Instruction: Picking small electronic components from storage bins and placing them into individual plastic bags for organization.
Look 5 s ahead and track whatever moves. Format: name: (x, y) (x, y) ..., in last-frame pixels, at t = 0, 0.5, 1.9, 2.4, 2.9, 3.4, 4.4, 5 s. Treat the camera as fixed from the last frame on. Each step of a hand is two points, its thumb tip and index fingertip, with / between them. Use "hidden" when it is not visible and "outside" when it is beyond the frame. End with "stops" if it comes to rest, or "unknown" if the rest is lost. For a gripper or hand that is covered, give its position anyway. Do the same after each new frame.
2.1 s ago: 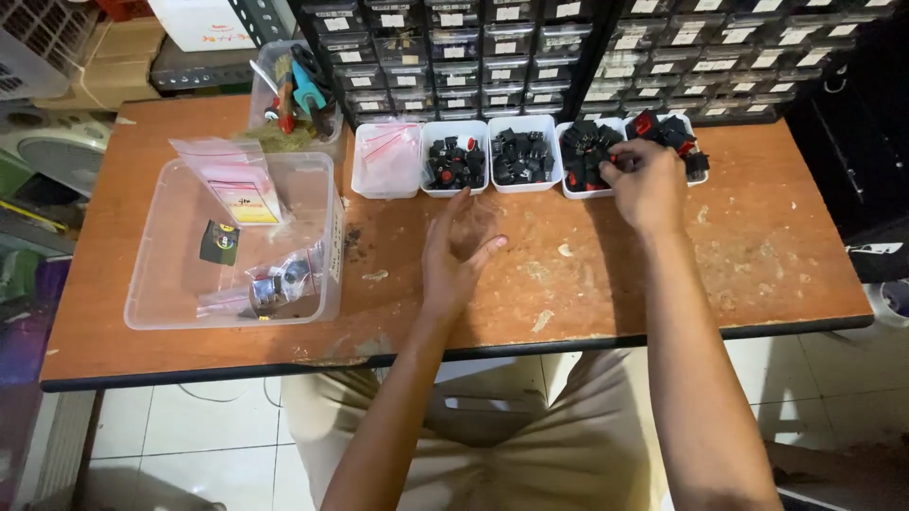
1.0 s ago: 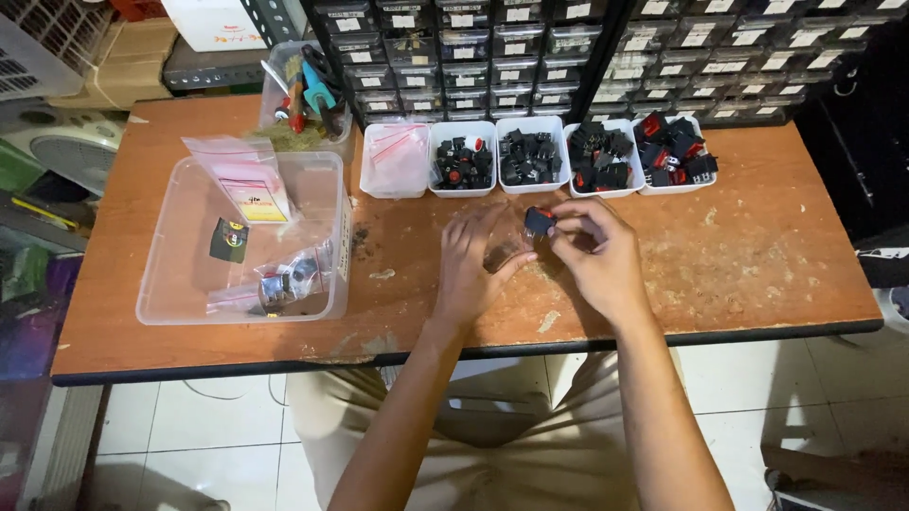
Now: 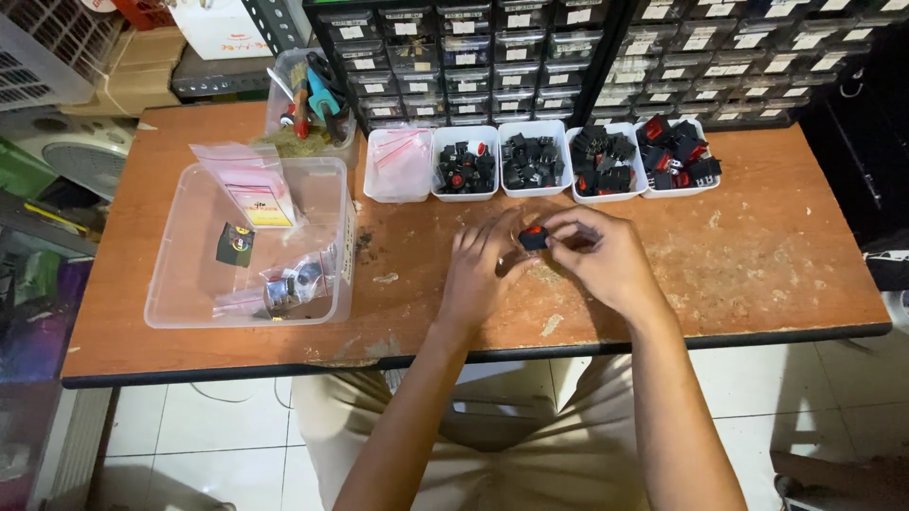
black rocker switch with red button: (533, 238) (532, 244) (515, 234) (511, 238) (503, 250) (512, 251) (516, 236) (516, 235)
small clear zip bag: (514, 244) (520, 251) (511, 266) (505, 261) (500, 260) (514, 239) (525, 216) (525, 223)
left hand: (535, 264)/(516, 212) (536, 266)/(531, 224) (500, 229)/(502, 217) (494, 228)/(497, 221) (494, 227)/(497, 221) (512, 244)/(503, 227) (505, 238)/(494, 221) (514, 252)/(496, 216)
right hand: (548, 250)/(543, 226) (543, 259)/(538, 233) (533, 244)/(541, 210) (536, 251)/(533, 241) (531, 260)/(517, 246) (529, 235)/(527, 220) (528, 235)/(535, 217) (529, 232)/(535, 222)

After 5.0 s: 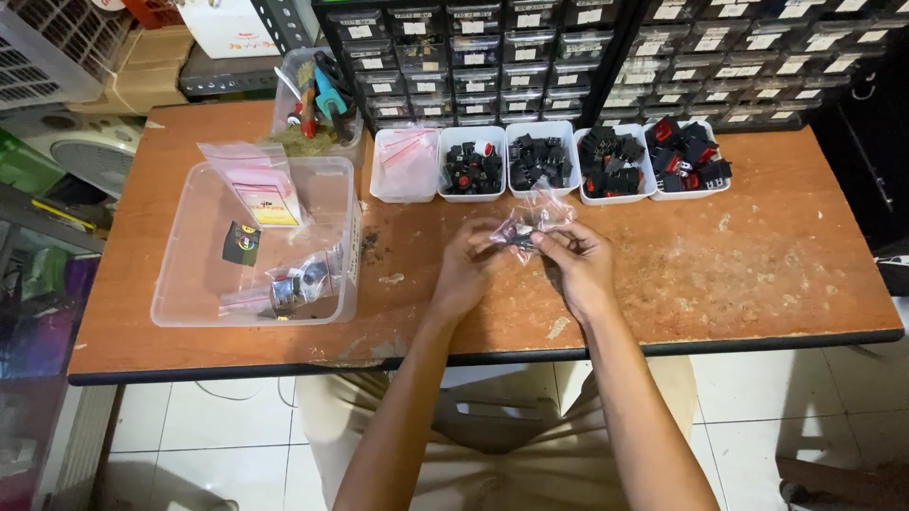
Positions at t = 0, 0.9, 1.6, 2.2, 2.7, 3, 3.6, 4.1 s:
black rocker switch with red button: (521, 237) (513, 233) (517, 252) (506, 261) (510, 260) (517, 256) (514, 263) (522, 248)
small clear zip bag: (531, 224) (526, 231) (525, 238) (516, 246) (520, 243) (524, 239) (520, 245) (520, 252)
left hand: (520, 254)/(502, 218) (516, 261)/(490, 215) (519, 251)/(513, 230) (505, 237)/(507, 226) (507, 240)/(507, 230) (518, 244)/(511, 229) stops
right hand: (534, 234)/(541, 224) (528, 241)/(539, 227) (527, 246)/(541, 227) (512, 262)/(520, 226) (512, 256)/(515, 238) (519, 242)/(524, 227) (519, 248)/(529, 223) (530, 240)/(534, 227)

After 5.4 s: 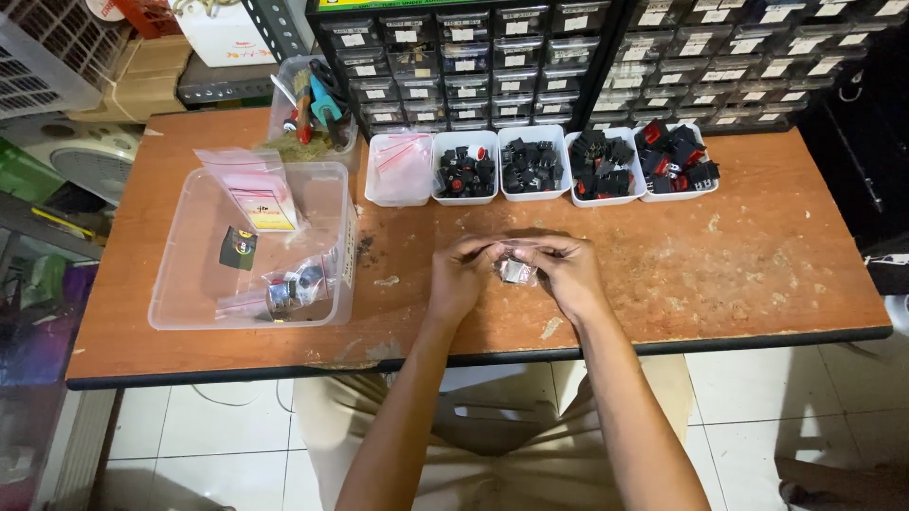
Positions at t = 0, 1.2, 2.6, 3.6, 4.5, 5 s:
black rocker switch with red button: (514, 270) (505, 280) (491, 278) (491, 275) (505, 246) (507, 258)
small clear zip bag: (516, 264) (508, 265) (495, 262) (500, 258) (505, 232) (506, 242)
left hand: (508, 246)/(506, 239) (501, 241)/(503, 234) (485, 232)/(490, 225) (484, 232)/(488, 225) (489, 237)/(465, 211) (507, 249)/(488, 219)
right hand: (510, 252)/(513, 237) (522, 242)/(520, 233) (517, 238)/(512, 234) (512, 250)/(520, 219) (519, 247)/(523, 231) (505, 251)/(510, 236)

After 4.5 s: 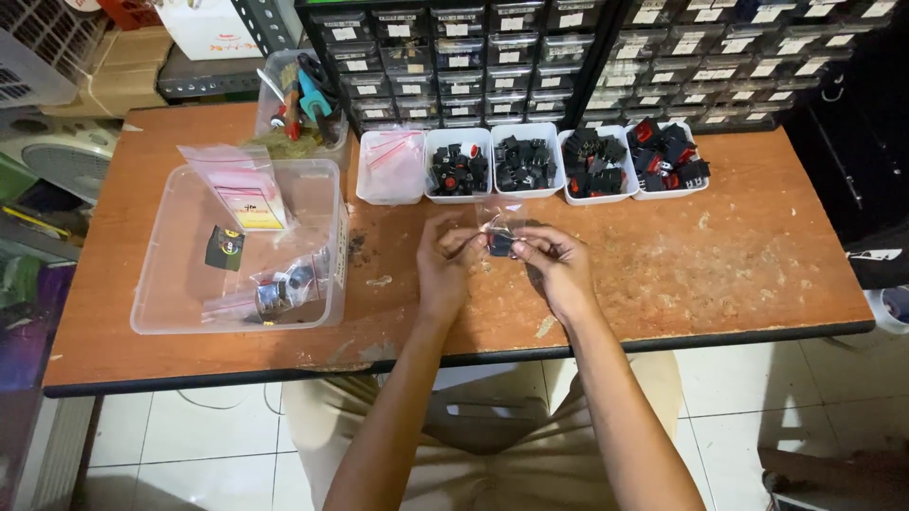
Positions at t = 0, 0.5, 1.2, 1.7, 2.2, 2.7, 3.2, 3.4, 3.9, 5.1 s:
black rocker switch with red button: (498, 244) (502, 256) (500, 260) (508, 255) (510, 247) (340, 236) (292, 238) stops
small clear zip bag: (498, 230) (500, 240) (507, 248) (514, 242) (513, 230) (329, 210) (293, 233) stops
small clear zip bag: hidden hidden hidden hidden hidden hidden hidden hidden (409, 166) (507, 263)
left hand: (483, 236)/(458, 209) (502, 247)/(482, 218) (497, 240)/(492, 226) (504, 247)/(498, 234) (469, 234)/(469, 222) (417, 256)/(414, 236) (417, 258)/(418, 249) (423, 255)/(423, 246) (415, 250)/(411, 246) (498, 236)/(497, 227)
right hand: (513, 246)/(517, 229) (499, 249)/(504, 235) (516, 232)/(512, 224) (514, 233)/(521, 216) (518, 204)/(519, 196) (303, 192)/(296, 178) (272, 196)/(268, 173) (376, 136)/(377, 126) (425, 171)/(429, 154) (528, 234)/(526, 226)

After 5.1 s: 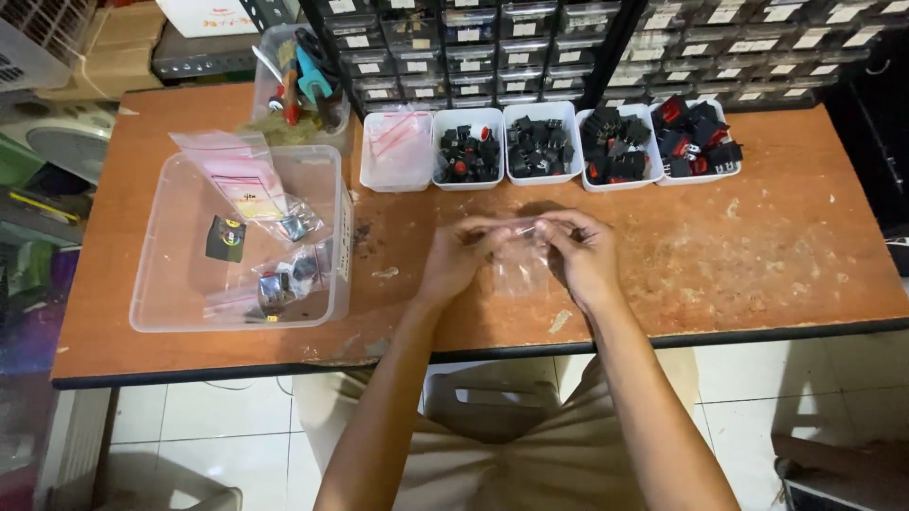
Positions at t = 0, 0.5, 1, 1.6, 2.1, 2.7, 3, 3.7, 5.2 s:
small clear zip bag: (520, 257) (508, 244) (513, 240) (515, 227) (509, 228) (502, 235) (499, 244) (521, 264) (519, 256)
left hand: (511, 229)/(509, 218) (502, 231)/(502, 229) (531, 239)/(517, 233) (516, 247)/(506, 251) (516, 248)/(501, 252) (500, 237)/(489, 233) (482, 228)/(481, 225) (510, 256)/(519, 244) (517, 244)/(521, 239)
right hand: (542, 226)/(540, 217) (519, 260)/(519, 248) (512, 254)/(517, 245) (520, 248)/(521, 242) (523, 246)/(530, 238) (502, 270)/(507, 252) (507, 255)/(512, 243) (527, 249)/(524, 239) (506, 276)/(511, 272)

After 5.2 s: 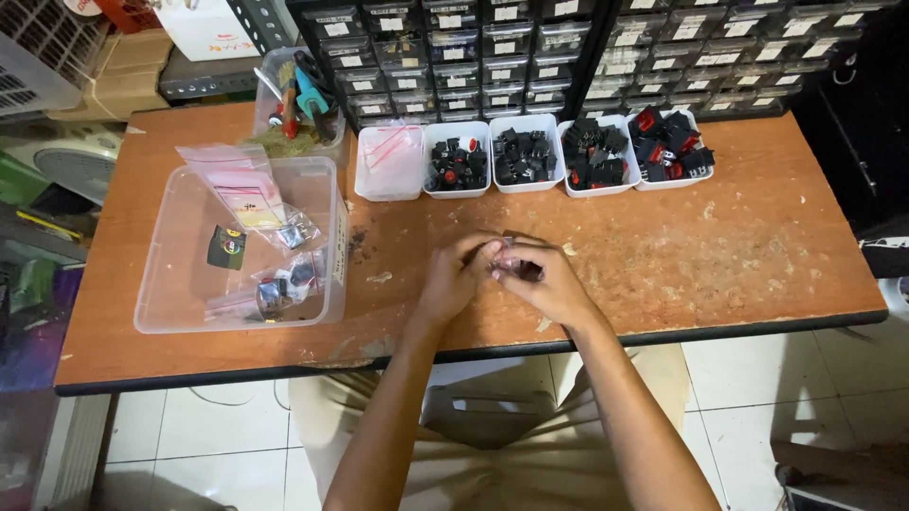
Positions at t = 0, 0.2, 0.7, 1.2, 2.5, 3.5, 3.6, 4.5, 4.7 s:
small clear zip bag: (504, 257) (497, 259) (513, 240) (509, 243) (494, 239) (504, 241) stops
black rocker switch with metal pins: hidden hidden hidden hidden (616, 174) (524, 232) (523, 234) (507, 242) (510, 245)
left hand: (502, 246)/(506, 241) (499, 237)/(500, 239) (489, 251)/(468, 245) (522, 281)/(492, 232) (514, 256)/(487, 212) (514, 265)/(506, 218) stops
right hand: (492, 275)/(497, 271) (493, 274)/(503, 281) (523, 244)/(528, 260) (517, 251)/(520, 260) (589, 178)/(602, 166) (529, 241)/(542, 225) (527, 243)/(539, 226) (512, 262)/(518, 244) (508, 265)/(519, 244)

